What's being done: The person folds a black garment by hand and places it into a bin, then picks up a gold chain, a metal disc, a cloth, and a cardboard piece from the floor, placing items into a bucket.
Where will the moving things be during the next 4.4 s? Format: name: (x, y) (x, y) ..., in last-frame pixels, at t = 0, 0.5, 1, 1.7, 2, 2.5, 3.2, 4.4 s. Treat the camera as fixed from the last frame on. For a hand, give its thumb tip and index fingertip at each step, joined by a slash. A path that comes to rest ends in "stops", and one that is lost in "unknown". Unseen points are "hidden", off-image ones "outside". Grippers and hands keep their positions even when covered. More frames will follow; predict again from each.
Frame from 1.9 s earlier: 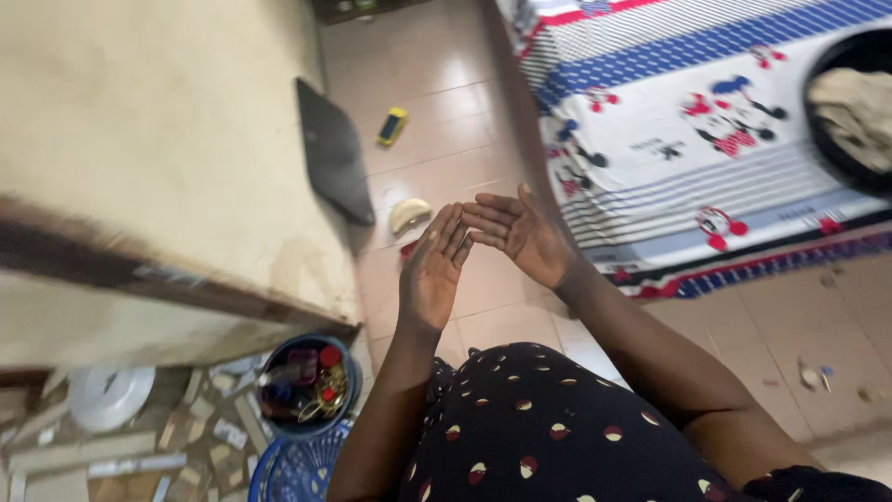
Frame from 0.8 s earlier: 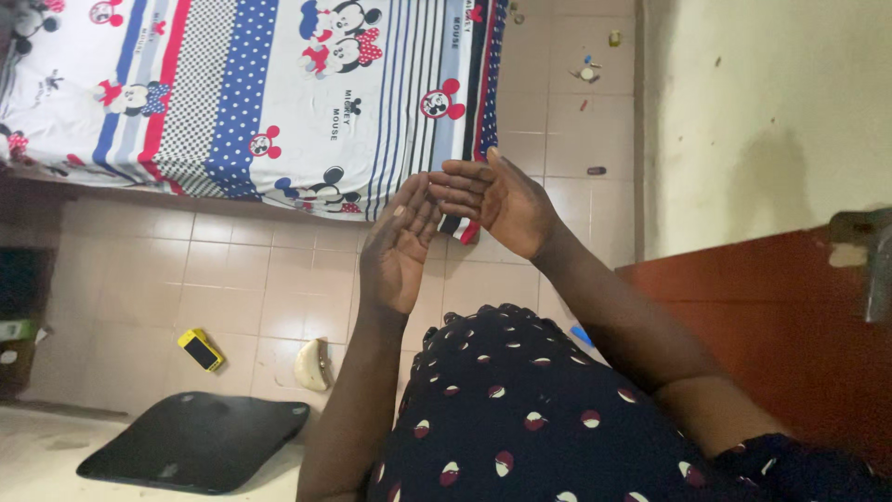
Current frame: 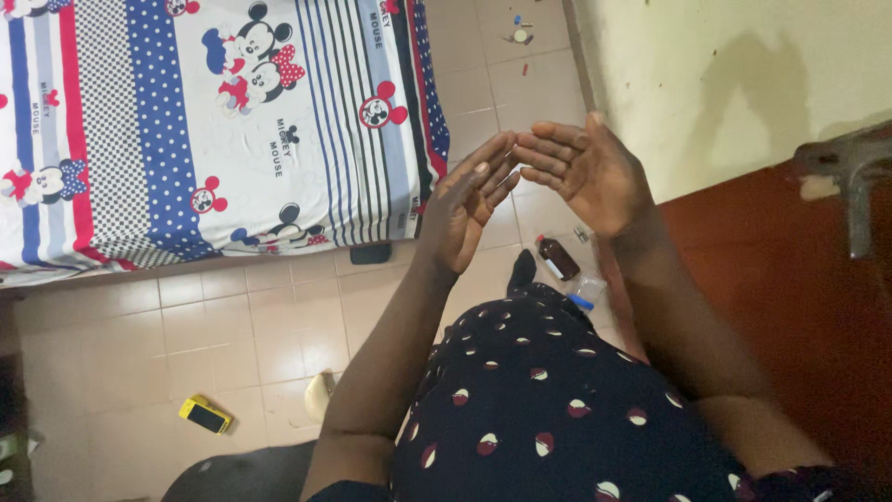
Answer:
left hand: (482, 169)/(503, 141) (552, 48)/(568, 33) outside outside outside outside outside outside
right hand: (600, 113)/(536, 127) outside/(602, 22) outside outside outside outside outside outside

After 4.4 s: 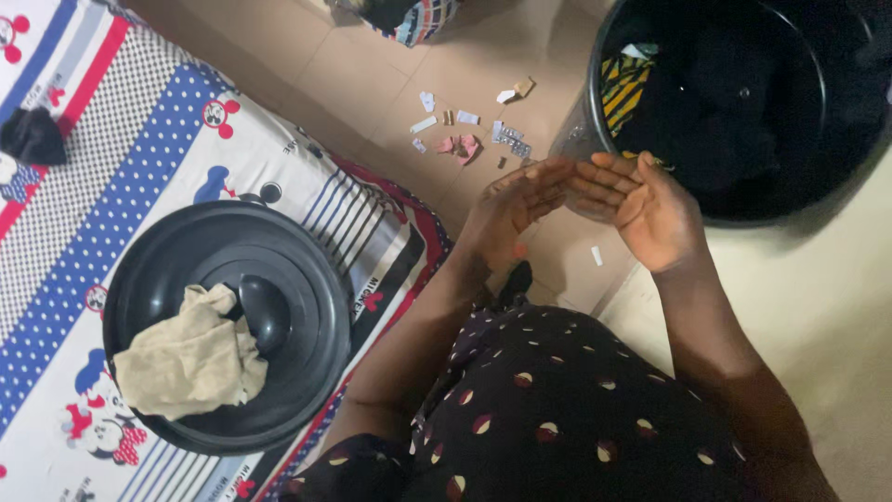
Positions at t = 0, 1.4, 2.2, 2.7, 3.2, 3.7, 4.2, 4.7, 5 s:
small round gold metal disc: (460, 146) (460, 146) (460, 146) (471, 151) (453, 130) (378, 62) (273, 60) (250, 83) (273, 110)
left hand: (531, 171)/(564, 162) (443, 114)/(453, 111) (477, 157)/(474, 161) (468, 147)/(464, 149) (446, 135)/(443, 133) (364, 78)/(360, 72) (269, 84)/(259, 74) (262, 104)/(254, 97) (291, 142)/(275, 138)
right hand: (650, 155)/(597, 161) (495, 100)/(491, 111) (479, 145)/(473, 145) (469, 150)/(465, 149) (453, 127)/(454, 132) (377, 38)/(376, 53) (272, 18)/(273, 54) (250, 43)/(243, 73) (269, 75)/(260, 110)

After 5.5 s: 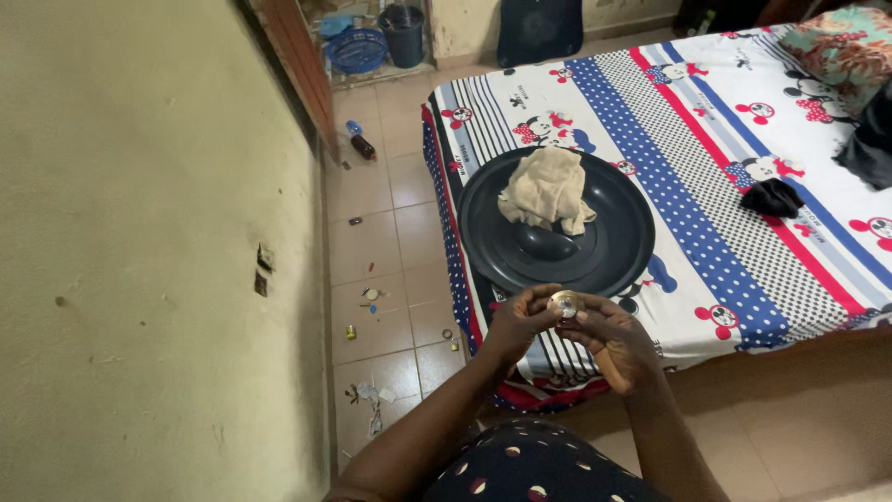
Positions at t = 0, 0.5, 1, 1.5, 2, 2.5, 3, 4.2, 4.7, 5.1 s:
small round gold metal disc: (564, 305) (455, 259) (327, 233) (313, 202) (355, 129) (374, 94) (357, 44) outside outside outside
left hand: (560, 310)/(559, 291) (451, 263)/(455, 246) (317, 237)/(325, 222) (309, 210)/(306, 194) (349, 127)/(348, 123) (371, 96)/(370, 92) (351, 45)/(354, 43) outside outside outside
right hand: (583, 312)/(568, 299) (464, 263)/(456, 255) (331, 227)/(326, 228) (322, 194)/(315, 198) (362, 118)/(355, 127) (381, 83)/(375, 91) (363, 32)/(360, 40) outside outside outside

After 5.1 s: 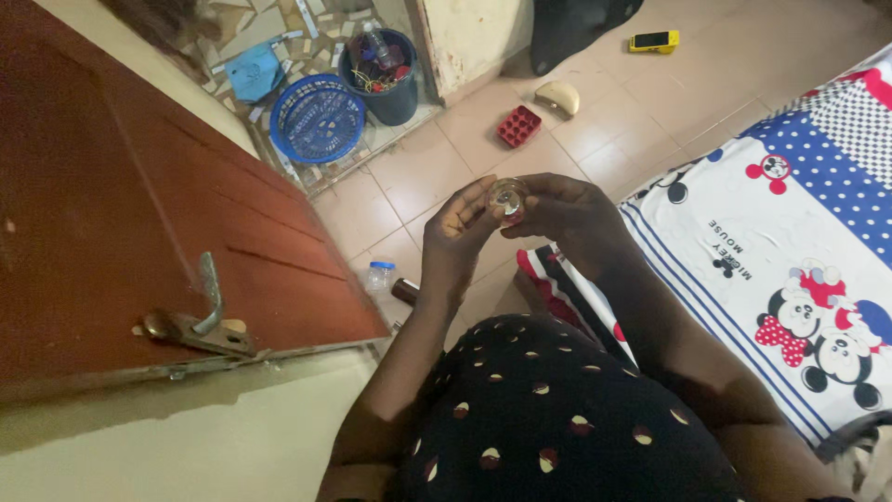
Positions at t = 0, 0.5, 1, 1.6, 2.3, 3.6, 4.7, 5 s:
small round gold metal disc: (507, 201) (453, 146) (440, 34) outside outside (389, 67) hidden hidden
left hand: (499, 210)/(493, 180) (445, 153)/(440, 133) (436, 45)/(428, 31) outside outside (386, 69)/(388, 66) outside outside
right hand: (531, 198)/(511, 189) (471, 135)/(455, 134) (455, 14)/(441, 22) outside outside (394, 64)/(393, 67) (382, 36)/(381, 40) (376, 19)/(377, 23)

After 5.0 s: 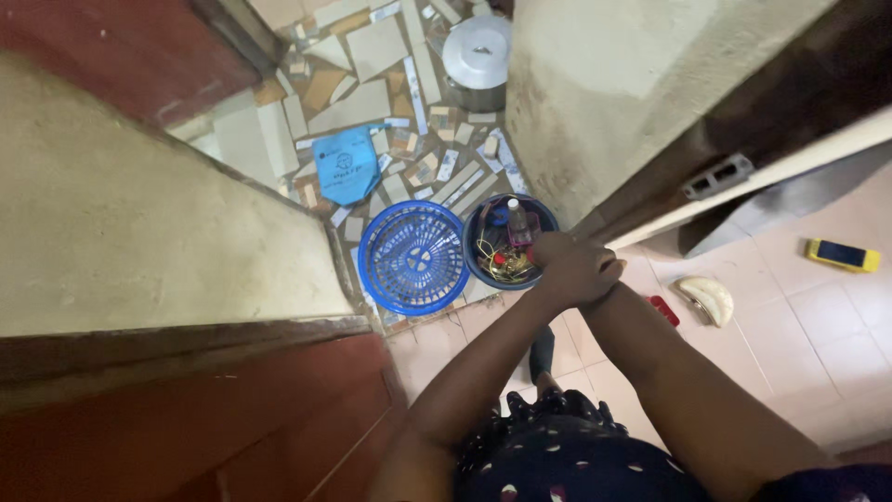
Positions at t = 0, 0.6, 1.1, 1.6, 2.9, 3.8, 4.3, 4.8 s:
left hand: (622, 262)/(608, 266) (660, 388)/(639, 380) (701, 398)/(714, 396) outside outside outside outside outside
right hand: (541, 259)/(539, 258) (576, 277)/(575, 277) (802, 465)/(755, 434) outside outside outside outside outside

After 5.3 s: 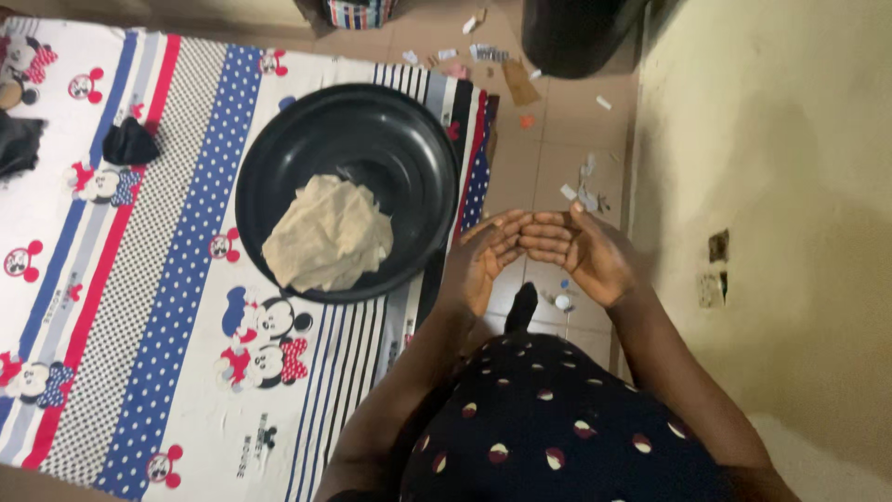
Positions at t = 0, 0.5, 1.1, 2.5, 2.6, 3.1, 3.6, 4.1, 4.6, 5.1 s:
small pink cloth: (457, 70) (457, 70) (457, 70) (457, 70) (457, 70) (457, 70) (457, 70) (457, 70) (450, 71) outside
left hand: (494, 215)/(518, 209) (566, 71)/(593, 77) outside outside outside outside (427, 47)/(429, 55) (455, 78)/(451, 85) (456, 70)/(454, 73) outside
right hand: (578, 199)/(536, 215) (656, 65)/(610, 93) outside outside outside outside (458, 10)/(462, 19) (471, 66)/(472, 68) (456, 62)/(452, 68) outside

